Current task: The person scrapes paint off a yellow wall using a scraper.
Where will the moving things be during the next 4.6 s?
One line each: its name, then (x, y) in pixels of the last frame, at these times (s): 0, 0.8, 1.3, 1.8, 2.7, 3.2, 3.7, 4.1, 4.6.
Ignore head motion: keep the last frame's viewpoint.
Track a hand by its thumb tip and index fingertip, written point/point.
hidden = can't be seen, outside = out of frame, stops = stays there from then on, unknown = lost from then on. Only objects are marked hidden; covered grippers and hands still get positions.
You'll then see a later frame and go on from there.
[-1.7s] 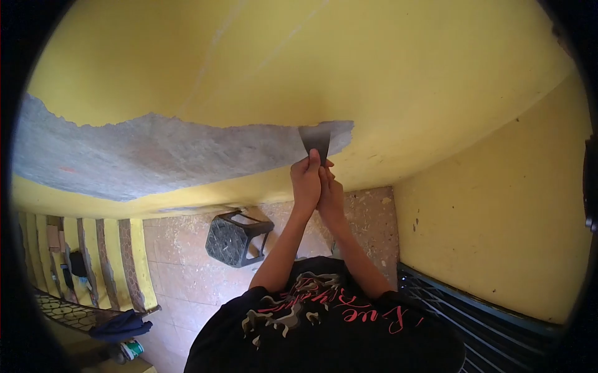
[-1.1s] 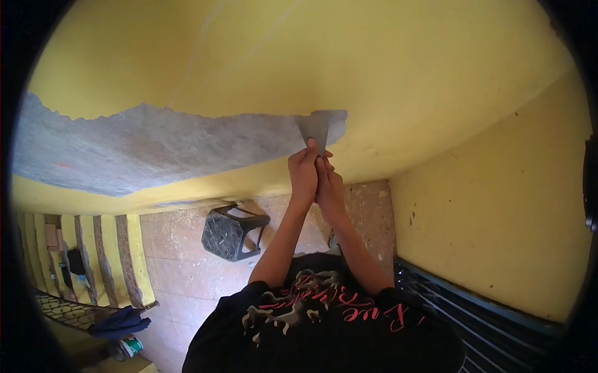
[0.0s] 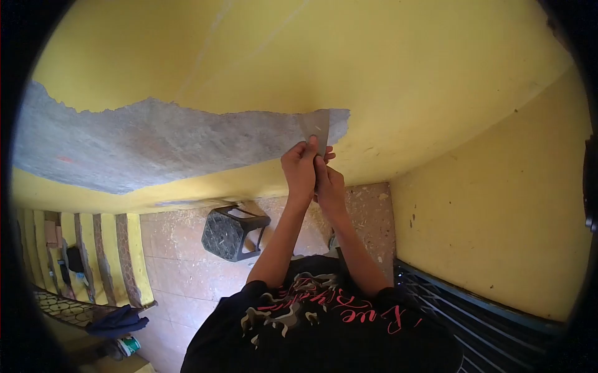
metal paint scraper: (317, 133) (313, 133) (316, 132) (315, 139) (317, 130) (320, 138) (328, 132) (327, 133) (328, 121)
left hand: (313, 134)/(322, 145) (309, 134)/(319, 145) (310, 134)/(319, 144) (310, 139)/(319, 152) (312, 134)/(320, 144) (320, 138)/(326, 149) (325, 128)/(332, 142) (324, 134)/(330, 149) (326, 128)/(333, 144)
right hand: (320, 158)/(308, 177) (316, 156)/(305, 176) (317, 155)/(308, 173) (317, 160)/(307, 174) (321, 155)/(307, 176) (328, 157)/(313, 181) (335, 148)/(320, 176) (333, 151)/(319, 178) (337, 146)/(322, 174)

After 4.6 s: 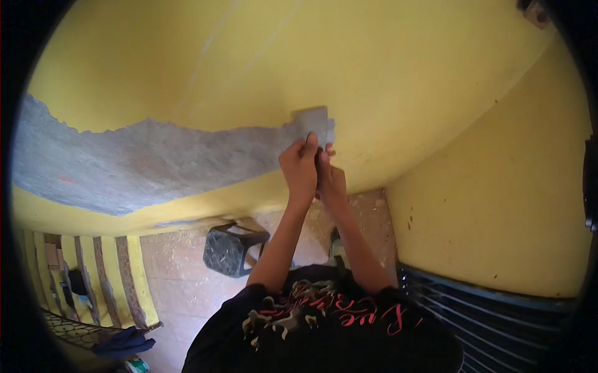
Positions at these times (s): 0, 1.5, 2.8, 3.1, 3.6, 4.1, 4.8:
metal paint scraper: (315, 131) (315, 143) (301, 142) (300, 148) (301, 142) (296, 150) (295, 134)
left hand: (313, 138)/(321, 152) (315, 143)/(321, 151) (300, 144)/(310, 152) (299, 147)/(313, 157) (297, 144)/(309, 156) (290, 150)/(303, 163) (289, 137)/(303, 152)
right hand: (325, 154)/(314, 182) (321, 157)/(312, 178) (312, 158)/(308, 179) (311, 157)/(304, 174) (306, 155)/(297, 174) (300, 161)/(288, 172) (299, 152)/(287, 166)

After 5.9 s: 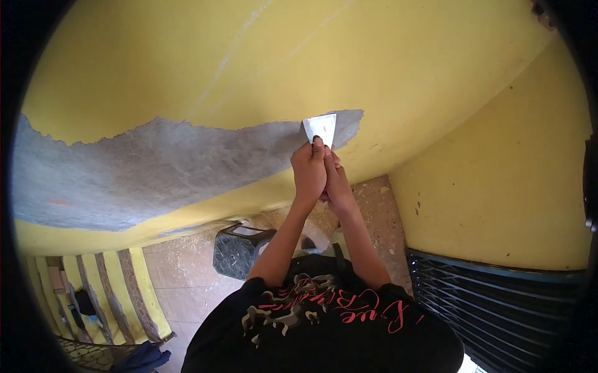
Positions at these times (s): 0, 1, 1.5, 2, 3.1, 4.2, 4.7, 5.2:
metal paint scraper: (321, 135) (323, 139) (326, 134) (330, 122) (334, 132) (336, 133) (335, 129) (336, 124)
left hand: (318, 140)/(329, 155) (320, 142)/(328, 158) (324, 137)/(334, 152) (327, 128)/(338, 144) (332, 129)/(341, 146) (336, 133)/(346, 149) (335, 132)/(345, 150) (336, 122)/(347, 139)
right hand: (327, 149)/(318, 171) (329, 150)/(319, 170) (336, 144)/(324, 166) (339, 136)/(324, 147) (342, 143)/(326, 157) (344, 144)/(329, 159) (345, 140)/(326, 153) (345, 138)/(330, 154)

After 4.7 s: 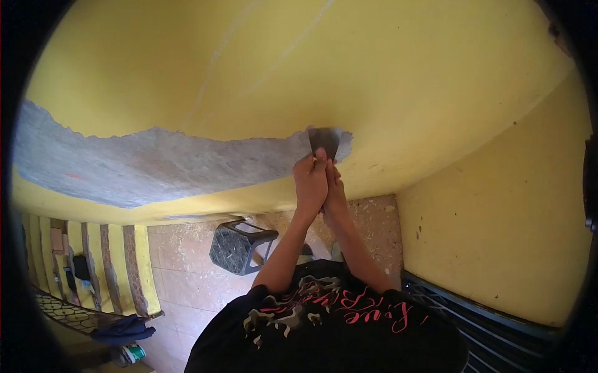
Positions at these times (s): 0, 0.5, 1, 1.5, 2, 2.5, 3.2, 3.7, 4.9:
right hand: (333, 159)/(315, 169) (333, 157)/(318, 170) (336, 156)/(320, 168) (339, 161)/(324, 175) (340, 160)/(321, 166) (340, 161)/(322, 170) (342, 158)/(324, 172) (341, 158)/(322, 174) (344, 164)/(323, 179)

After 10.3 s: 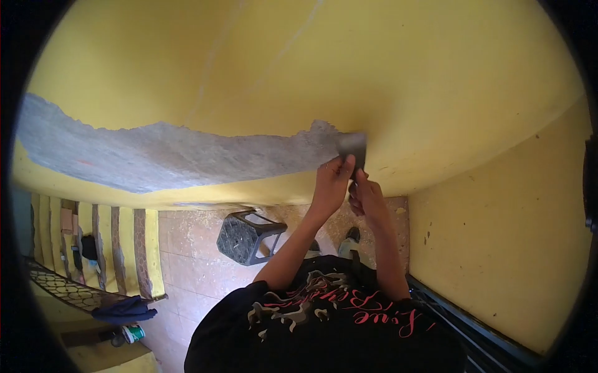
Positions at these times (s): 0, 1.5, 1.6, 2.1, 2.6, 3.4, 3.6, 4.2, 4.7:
metal paint scraper: (353, 155) hidden hidden hidden (462, 194) (306, 196) (299, 164) (301, 159) (300, 140)
left hand: (352, 156)/(354, 169) (279, 262)/(277, 268) (282, 265)/(280, 272) (289, 291)/(284, 296) (288, 283)/(284, 281) (294, 206)/(315, 195) (293, 175)/(313, 176) (295, 164)/(307, 175) (287, 145)/(304, 157)
right hand: (360, 169)/(355, 192) (376, 282)/(377, 287) (373, 284)/(375, 289) (386, 283)/(388, 282) (459, 206)/(464, 206) (305, 221)/(311, 217) (297, 190)/(301, 184) (292, 179)/(299, 176) (287, 166)/(298, 161)

